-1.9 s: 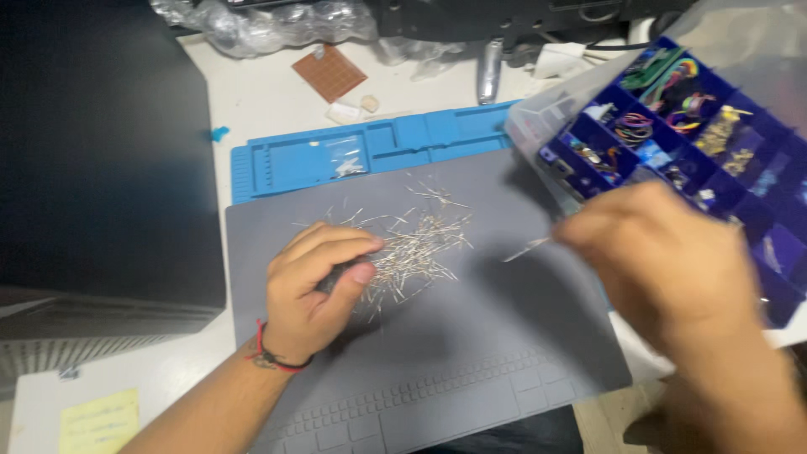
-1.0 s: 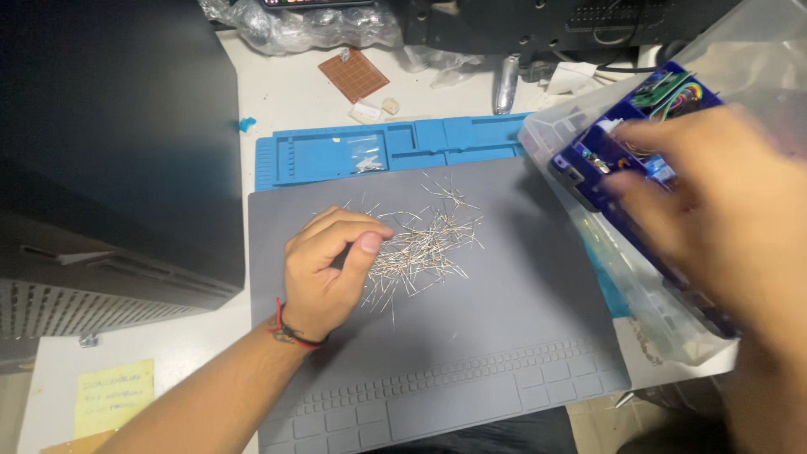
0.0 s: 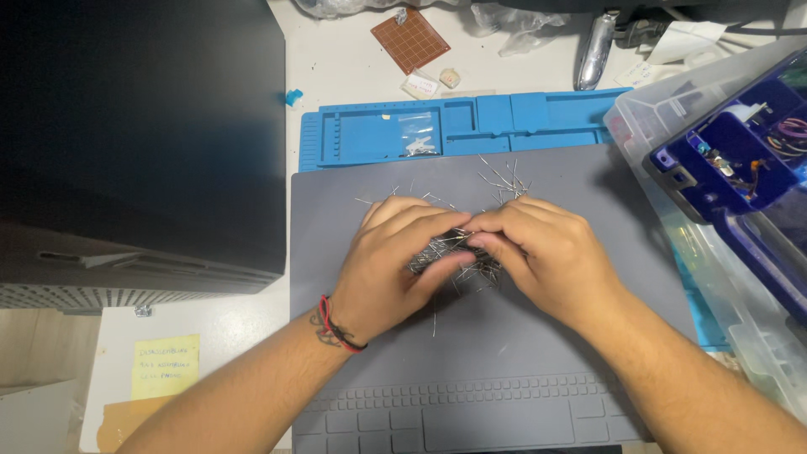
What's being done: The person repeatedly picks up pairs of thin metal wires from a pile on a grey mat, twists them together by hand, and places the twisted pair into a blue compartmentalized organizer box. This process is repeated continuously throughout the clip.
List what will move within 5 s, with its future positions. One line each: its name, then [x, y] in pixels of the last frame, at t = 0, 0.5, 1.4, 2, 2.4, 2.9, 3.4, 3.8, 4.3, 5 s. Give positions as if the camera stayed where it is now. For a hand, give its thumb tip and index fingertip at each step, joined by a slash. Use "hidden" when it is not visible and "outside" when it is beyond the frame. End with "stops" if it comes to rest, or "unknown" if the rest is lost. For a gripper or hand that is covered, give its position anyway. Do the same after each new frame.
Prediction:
thin metal wire pair: [464, 235] [464, 230] [467, 236] [467, 243] [468, 247] [476, 246] [476, 251] [474, 253] [726, 230] hidden
left hand: [463, 257]/[467, 215] [452, 234]/[460, 225] [459, 248]/[463, 232] [457, 249]/[462, 247] [458, 250]/[464, 250] [459, 254]/[466, 253] [460, 256]/[470, 254] [460, 258]/[469, 256] [455, 266]/[464, 256] [426, 252]/[467, 245]
right hand: [471, 233]/[467, 235] [474, 235]/[470, 224] [478, 233]/[482, 229] [478, 237]/[481, 238] [474, 243]/[476, 242] [472, 244]/[484, 240] [473, 252]/[488, 254] [470, 255]/[481, 251] [762, 232]/[757, 224] unknown

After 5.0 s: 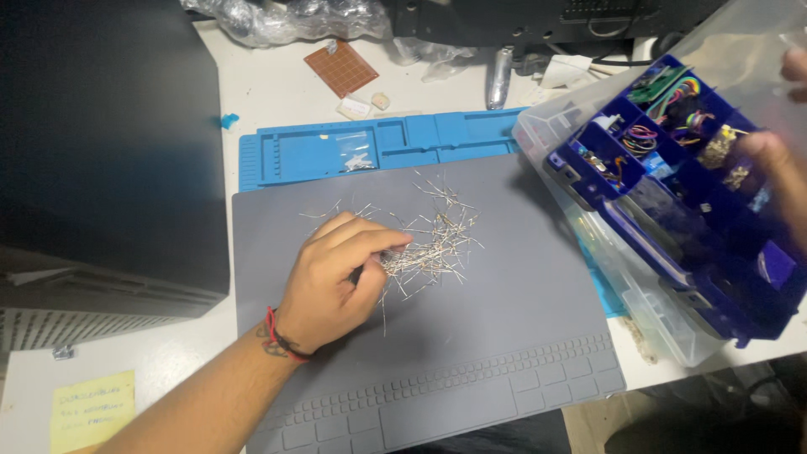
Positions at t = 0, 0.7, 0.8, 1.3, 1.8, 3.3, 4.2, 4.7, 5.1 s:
left hand: [370, 253]/[405, 242] [379, 258]/[410, 233] [407, 263]/[412, 231] [417, 264]/[408, 245] [390, 241]/[389, 247] [397, 244]/[403, 241] [390, 241]/[387, 245] [402, 253]/[405, 241] [400, 252]/[404, 246]

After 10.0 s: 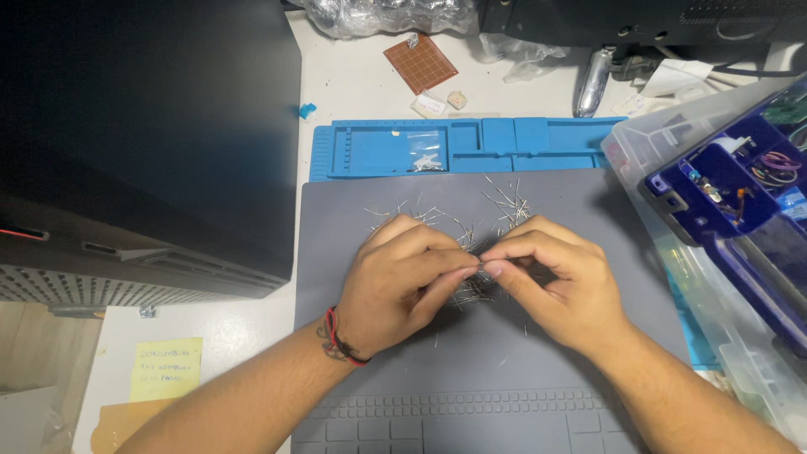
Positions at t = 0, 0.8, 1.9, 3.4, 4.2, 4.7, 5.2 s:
left hand: [471, 268]/[476, 267] [472, 274]/[478, 256] [451, 251]/[464, 246] [468, 268]/[475, 265] [469, 268]/[478, 264] stops
right hand: [487, 261]/[487, 261] [486, 268]/[484, 263] [486, 273]/[488, 266] [484, 262]/[480, 264] [484, 267]/[483, 264] [489, 263]/[488, 248] [487, 263]/[490, 229]

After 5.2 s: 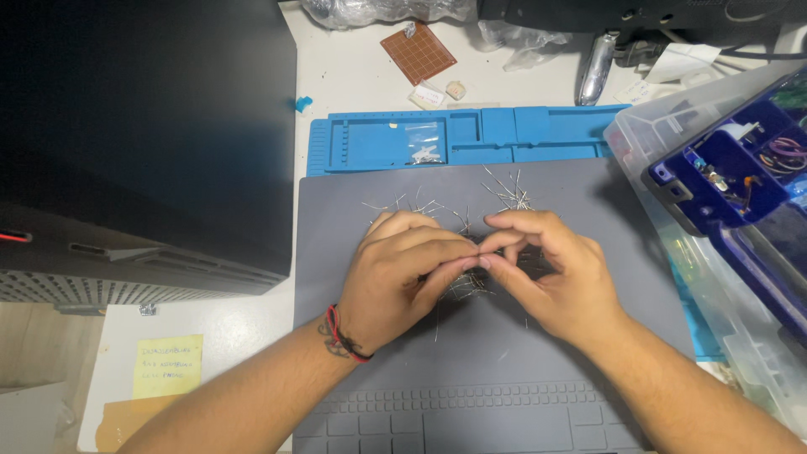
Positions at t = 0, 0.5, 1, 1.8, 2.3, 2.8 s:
thin metal wire pair: [479, 256] [475, 257] [480, 284] outside hidden hidden
left hand: [470, 257]/[479, 253] [466, 262]/[477, 228] [475, 290]/[466, 216] [468, 285]/[471, 236] [481, 299]/[491, 266] [480, 301]/[494, 256]
right hand: [485, 257]/[488, 223] [481, 261]/[487, 215] [488, 287]/[482, 221] outside [613, 333]/[584, 306] [516, 281]/[527, 282]

